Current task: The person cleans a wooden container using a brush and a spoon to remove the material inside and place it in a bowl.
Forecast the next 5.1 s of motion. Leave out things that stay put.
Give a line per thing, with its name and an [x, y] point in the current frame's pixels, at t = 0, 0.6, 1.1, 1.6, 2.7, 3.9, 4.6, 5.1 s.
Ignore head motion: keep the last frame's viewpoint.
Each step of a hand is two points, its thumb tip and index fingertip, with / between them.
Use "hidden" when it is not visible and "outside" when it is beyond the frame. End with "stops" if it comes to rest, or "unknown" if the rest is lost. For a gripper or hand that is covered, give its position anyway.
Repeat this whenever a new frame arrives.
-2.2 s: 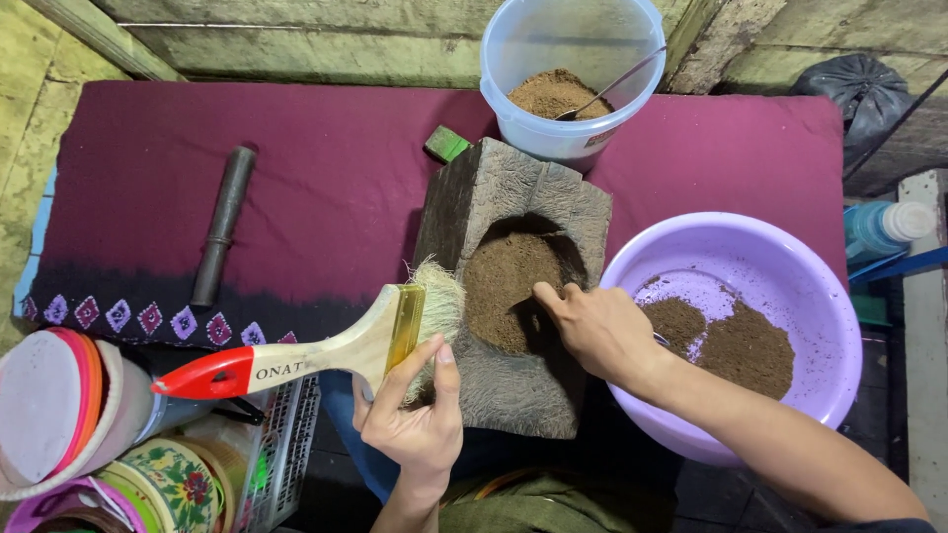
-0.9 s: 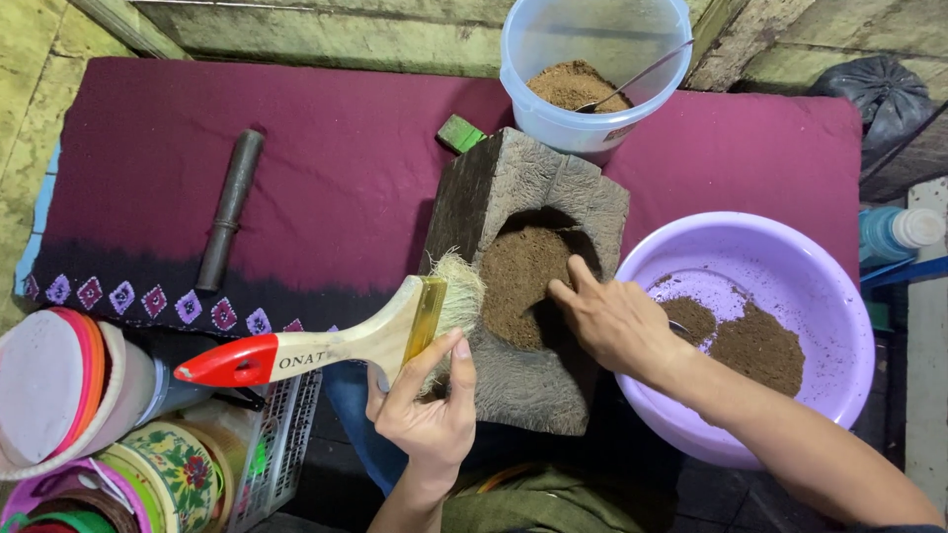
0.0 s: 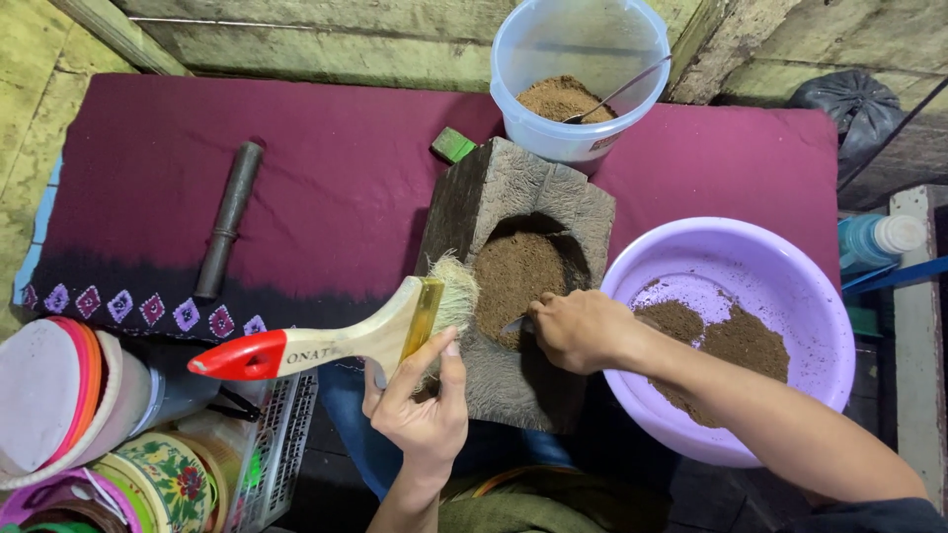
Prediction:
wide paintbrush with red-tipped handle: [355, 341] [555, 327] [570, 316] [373, 333] [358, 366] stops
metal spoon: [541, 318] [668, 310] [731, 325] [586, 297] [513, 297] [507, 301] [520, 313] [511, 309]
left hand: [445, 341]/[452, 332] [532, 391]/[550, 380] [533, 362]/[558, 356] [443, 322]/[433, 319] [424, 343]/[438, 343] [430, 343]/[443, 354] stops
right hand: [537, 328]/[544, 319] [644, 313]/[670, 329] [729, 334]/[736, 320] [597, 306]/[588, 288] [502, 299]/[508, 295] [525, 315]/[512, 301] [533, 310]/[521, 308] [524, 314]/[512, 303]

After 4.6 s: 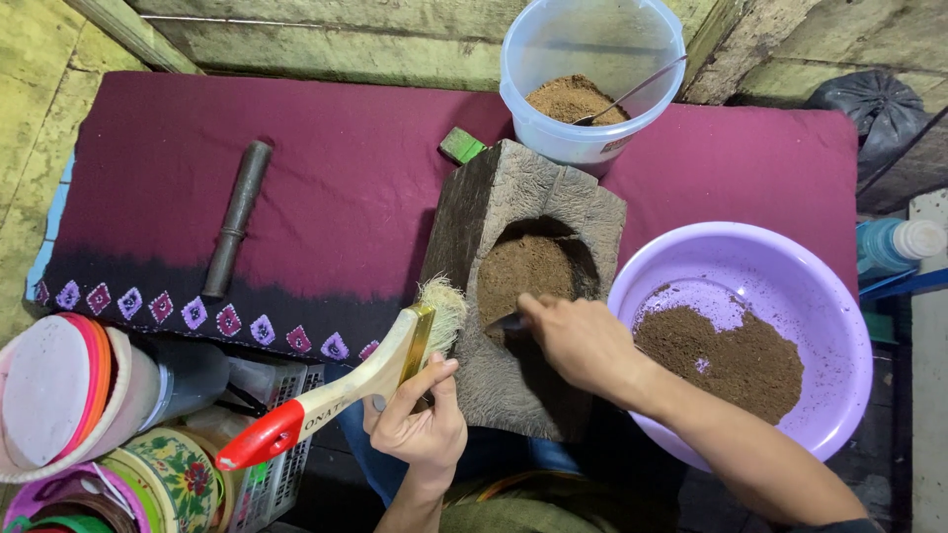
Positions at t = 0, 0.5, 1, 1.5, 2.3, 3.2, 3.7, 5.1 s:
wide paintbrush with red-tipped handle: [366, 378] [362, 376] [365, 374] [361, 374] [360, 379] [600, 335] [606, 297] [741, 324]
metal spoon: [529, 320] [520, 315] [559, 291] [565, 309] [542, 332] [737, 366] [754, 349] [771, 417]
left hand: [439, 354]/[450, 363] [436, 354]/[448, 364] [433, 355]/[450, 365] [433, 355]/[447, 364] [429, 364]/[446, 368] [522, 360]/[562, 365] [584, 352]/[599, 337] [688, 342]/[691, 337]
right hand: [542, 318]/[530, 314] [532, 320]/[521, 310] [587, 286]/[570, 279] [558, 315]/[565, 308] [532, 335]/[563, 344] [731, 371]/[735, 363] [753, 355]/[752, 336] [763, 392]/[761, 387]

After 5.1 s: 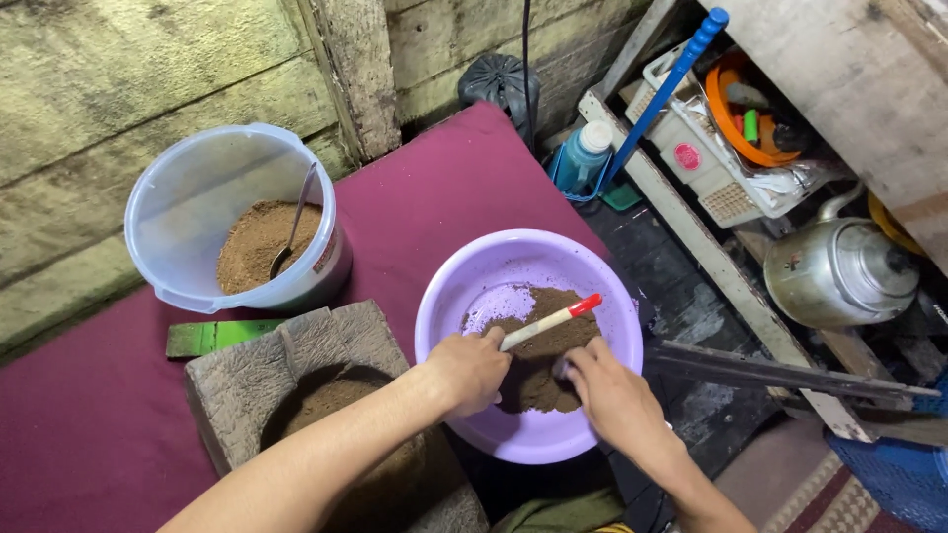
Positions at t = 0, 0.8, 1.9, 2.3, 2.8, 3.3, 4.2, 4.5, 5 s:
wide paintbrush with red-tipped handle: [518, 336] [514, 330] [501, 322] [508, 326] [511, 332] [508, 328] stops
metal spoon: [588, 385] [611, 392] [556, 390] [562, 387] [603, 397] [606, 399] [586, 359] [620, 326] [607, 326]
left hand: [494, 385]/[498, 371] [492, 379]/[487, 365] [483, 378]/[482, 353] [482, 364]/[485, 362] [496, 389]/[479, 369] [484, 388]/[482, 362] stops
right hand: [570, 373]/[568, 365] [581, 387]/[584, 382] [542, 386]/[542, 379] [541, 386]/[537, 377] [581, 402]/[574, 399] [569, 397]/[563, 393] [556, 360]/[553, 345] [591, 327]/[589, 320] [581, 340]/[579, 341]

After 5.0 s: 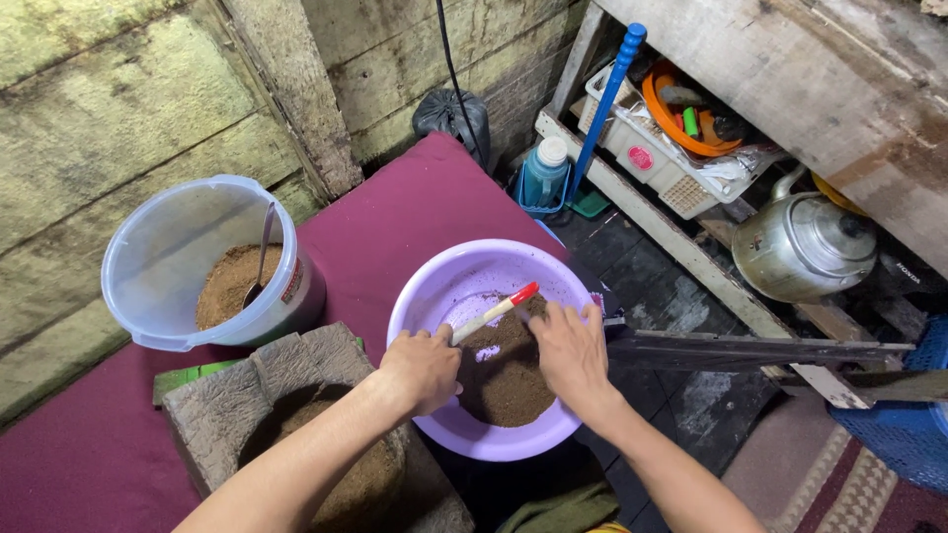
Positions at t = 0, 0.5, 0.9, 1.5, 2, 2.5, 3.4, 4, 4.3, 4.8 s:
wide paintbrush with red-tipped handle: [468, 329] [464, 328] [461, 326] [460, 322] [462, 328] [462, 327] [462, 328] [456, 327] [453, 326] [451, 340]
metal spoon: [563, 318] [549, 375] [573, 371] [558, 311] [562, 361] [555, 365] [549, 376] [540, 389] [570, 335] [548, 330]
right hand: [541, 335]/[540, 337] [540, 379]/[541, 383] [540, 389]/[540, 386] [541, 318]/[544, 323] [536, 384]/[543, 391] [527, 370]/[532, 370] [516, 379]/[526, 379] [508, 398]/[519, 395] [534, 339]/[543, 337] [541, 336]/[547, 347]

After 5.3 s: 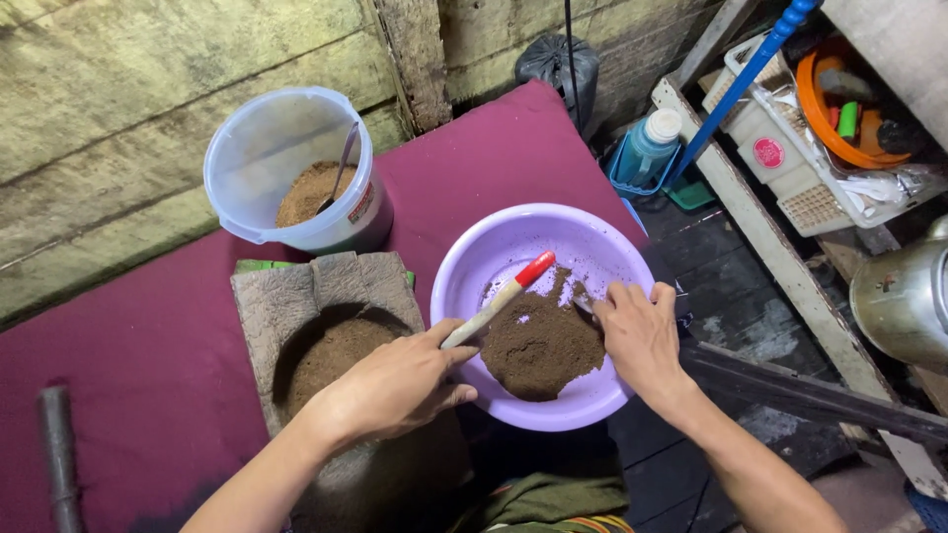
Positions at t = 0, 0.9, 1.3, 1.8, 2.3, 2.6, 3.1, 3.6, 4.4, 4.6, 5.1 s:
wide paintbrush with red-tipped handle: [478, 321] [385, 363] [311, 398] [227, 502] outside outside outside outside outside stops
metal spoon: [606, 308] [572, 338] [547, 340] [472, 316] [328, 348] [352, 386] [343, 389] [321, 379] [364, 400] [341, 379] [335, 379]
left hand: [474, 394]/[481, 351] [413, 434]/[422, 381] [358, 464]/[351, 407] [311, 490]/[299, 479] [269, 515]/[228, 531] [260, 499]/[215, 521] [261, 498]/[237, 518] [262, 498]/[244, 515] [268, 497]/[252, 516] stops
right hand: [613, 307]/[607, 321] [541, 339]/[545, 335] [531, 344]/[533, 337] [522, 336]/[460, 309] [353, 347]/[338, 344] [361, 382]/[334, 384] [361, 386]/[327, 386] [341, 370]/[312, 368] [365, 397]/[349, 396] [352, 367]/[330, 364] [353, 368]/[334, 364]

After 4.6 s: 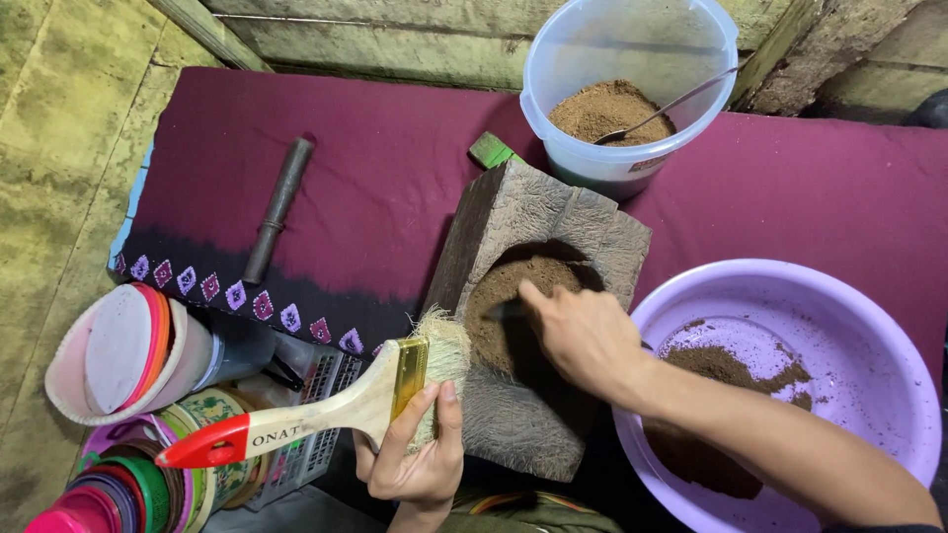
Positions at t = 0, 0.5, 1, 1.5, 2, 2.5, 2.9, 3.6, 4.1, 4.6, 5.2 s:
metal spoon: [533, 314] [530, 312] [536, 316] [542, 349] [537, 346] [538, 335] [522, 290] [540, 341] [529, 306] [527, 282] [528, 303]
right hand: [551, 313]/[532, 293] [552, 315]/[537, 297] [555, 318]/[542, 300] [540, 344]/[527, 333] [540, 346]/[523, 328] [532, 331]/[524, 321] [533, 295]/[531, 285] [534, 339]/[521, 324] [526, 306]/[523, 293] [530, 281]/[531, 276] [533, 302]/[522, 293]

